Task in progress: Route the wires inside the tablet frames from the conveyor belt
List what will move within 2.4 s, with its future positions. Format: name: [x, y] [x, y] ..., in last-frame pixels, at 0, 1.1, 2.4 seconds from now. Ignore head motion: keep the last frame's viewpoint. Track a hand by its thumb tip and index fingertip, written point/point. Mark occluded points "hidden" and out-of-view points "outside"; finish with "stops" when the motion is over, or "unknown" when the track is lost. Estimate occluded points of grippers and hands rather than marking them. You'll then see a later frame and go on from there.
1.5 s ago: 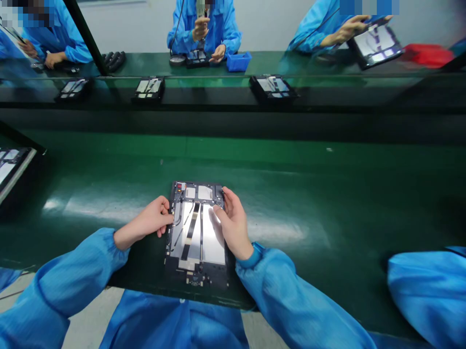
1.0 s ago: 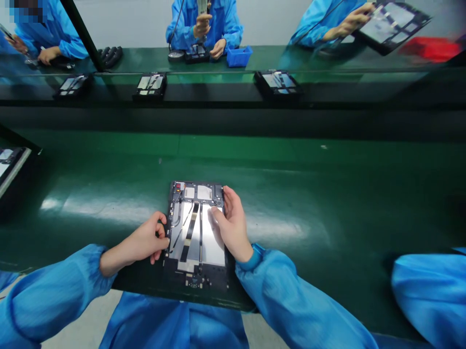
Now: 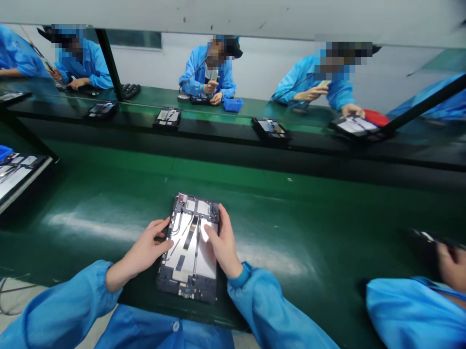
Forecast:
open tablet frame with silver panels: [190, 246] [58, 216] [58, 216]
left hand: [173, 241]/[171, 219] [143, 209]/[148, 208] [168, 201]/[172, 199]
right hand: [207, 224]/[220, 205] [185, 209]/[187, 205] [200, 205]/[200, 205]

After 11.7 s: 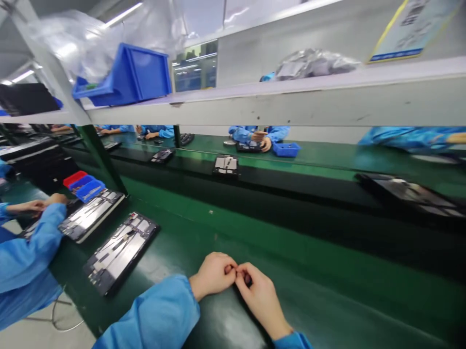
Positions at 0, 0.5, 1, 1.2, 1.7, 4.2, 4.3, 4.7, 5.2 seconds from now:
open tablet frame with silver panels: hidden hidden hidden hidden hidden hidden hidden [254, 340] outside
left hand: [232, 272]/[237, 274] [231, 273]/[235, 270] [232, 276]/[235, 271] [231, 276]/[235, 271] [229, 275]/[234, 280] [235, 275]/[238, 280] [237, 272]/[239, 276] [232, 324]/[234, 296] outside

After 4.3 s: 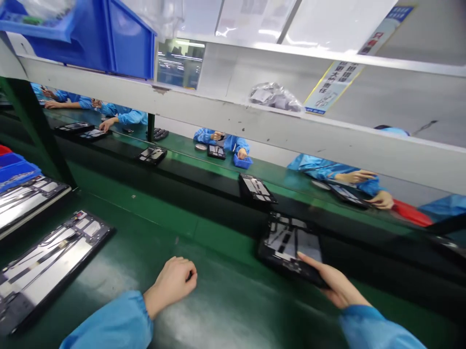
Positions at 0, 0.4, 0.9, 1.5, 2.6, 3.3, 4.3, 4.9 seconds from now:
left hand: [193, 274]/[195, 277] [184, 333]/[188, 300] outside outside [133, 345]/[139, 333] [159, 335]/[159, 321] [164, 313]/[161, 325] [174, 341]/[171, 335]

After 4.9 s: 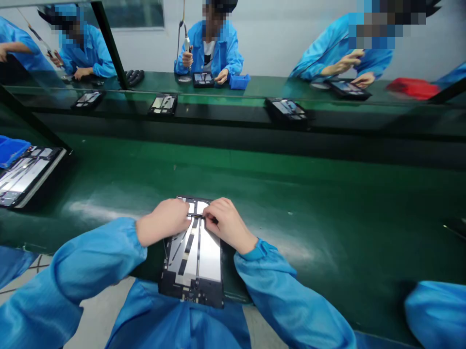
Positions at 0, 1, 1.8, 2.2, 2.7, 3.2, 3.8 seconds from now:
left hand: [186, 217]/[184, 217] [194, 233]/[189, 229] [191, 236]/[198, 218] [208, 226]/[209, 219] [211, 217]/[211, 221] [211, 216]/[210, 220] [211, 216]/[210, 217]
right hand: [211, 216]/[205, 218] [215, 225]/[211, 221] [223, 223]/[224, 220] [224, 225]/[226, 221] [226, 226]/[229, 222] [227, 225]/[232, 221] [218, 219]/[219, 214]

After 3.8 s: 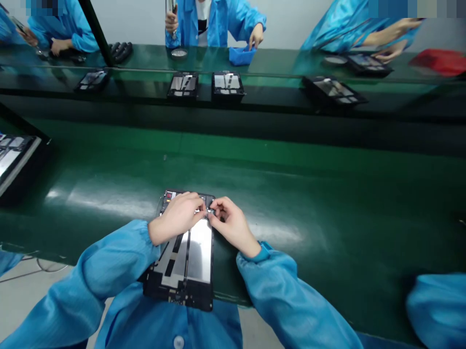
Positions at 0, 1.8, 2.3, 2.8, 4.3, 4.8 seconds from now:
left hand: [203, 211]/[202, 212] [149, 237]/[153, 237] [142, 243]/[151, 240] [155, 250]/[157, 228] [158, 234]/[158, 221] [162, 223]/[160, 209]

